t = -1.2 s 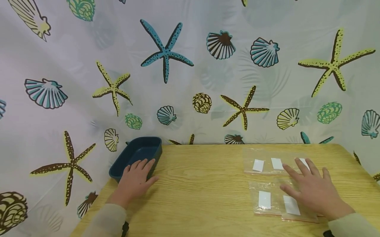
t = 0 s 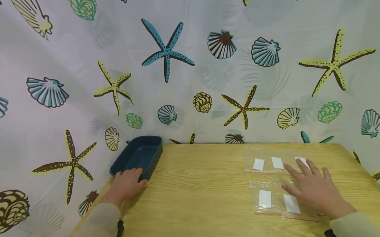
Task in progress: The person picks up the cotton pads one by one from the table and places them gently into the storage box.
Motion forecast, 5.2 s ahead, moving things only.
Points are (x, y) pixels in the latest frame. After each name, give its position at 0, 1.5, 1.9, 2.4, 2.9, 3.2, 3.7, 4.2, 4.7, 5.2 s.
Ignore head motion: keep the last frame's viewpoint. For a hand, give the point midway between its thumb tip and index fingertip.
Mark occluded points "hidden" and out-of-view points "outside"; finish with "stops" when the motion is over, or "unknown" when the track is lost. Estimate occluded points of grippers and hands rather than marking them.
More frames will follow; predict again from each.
dark blue storage box: (137, 158) (153, 159) (161, 160) (177, 162) (197, 165) (208, 166) (223, 169) (226, 173) stops
left hand: (140, 169) (156, 174) (166, 173) (182, 180) (201, 185) (212, 187) (227, 191) (228, 174) (191, 155) (193, 160)

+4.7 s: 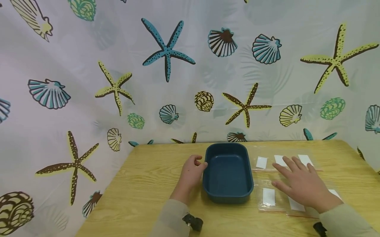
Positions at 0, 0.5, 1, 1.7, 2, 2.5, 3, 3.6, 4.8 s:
cotton pad in clear bag: (269, 197) (269, 197) (269, 197) (269, 197) (268, 196) (268, 195) (269, 192) (270, 176) (236, 164)
right hand: (254, 168) (252, 169) (250, 173) (250, 189) (250, 190) (249, 190) (250, 186) (251, 172) (222, 161)

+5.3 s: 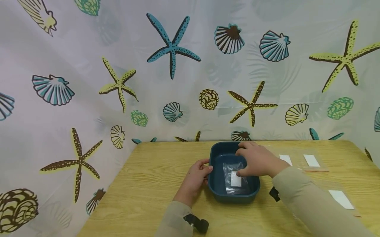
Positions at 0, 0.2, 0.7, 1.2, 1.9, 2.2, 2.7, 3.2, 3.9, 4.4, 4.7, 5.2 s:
cotton pad in clear bag: (266, 161) (266, 161) (266, 161) (266, 161) (266, 161) (266, 161) (266, 162) (265, 163) (265, 162) (269, 155) (271, 151) (260, 150)
right hand: (222, 160) (224, 159) (230, 158) (239, 153) (249, 156) (249, 158) (249, 160) (249, 161) (249, 161) (252, 154) (254, 151) (244, 150)

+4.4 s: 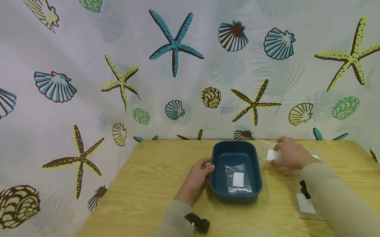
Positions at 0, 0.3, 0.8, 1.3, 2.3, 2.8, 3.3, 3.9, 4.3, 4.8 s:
cotton pad in clear bag: (272, 155) (274, 150) (262, 150) (244, 161) (238, 179) stops
right hand: (255, 154) (257, 151) (246, 149) (230, 158) (227, 163) (229, 162) (241, 156) (263, 155) (271, 157) (269, 158)

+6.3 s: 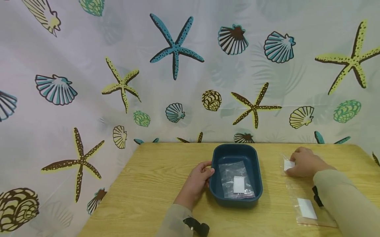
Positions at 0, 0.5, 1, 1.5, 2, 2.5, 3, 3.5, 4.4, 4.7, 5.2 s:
cotton pad in clear bag: (289, 165) (288, 162) (276, 162) (254, 163) (238, 168) (238, 179) stops
right hand: (269, 163) (267, 160) (257, 160) (239, 161) (225, 164) (225, 166) (230, 163) (246, 158) (286, 154) (292, 156) (294, 158)

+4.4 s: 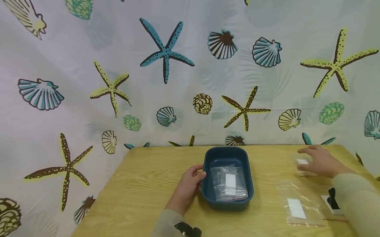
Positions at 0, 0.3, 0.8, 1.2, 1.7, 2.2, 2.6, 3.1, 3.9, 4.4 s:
cotton pad in clear bag: (303, 164) (303, 164) (303, 164) (304, 165) (304, 166) (305, 166) (304, 167) (298, 161) (263, 163) (241, 167)
right hand: (276, 155) (281, 158) (284, 159) (283, 162) (282, 163) (282, 164) (282, 164) (276, 160) (244, 161) (226, 165)

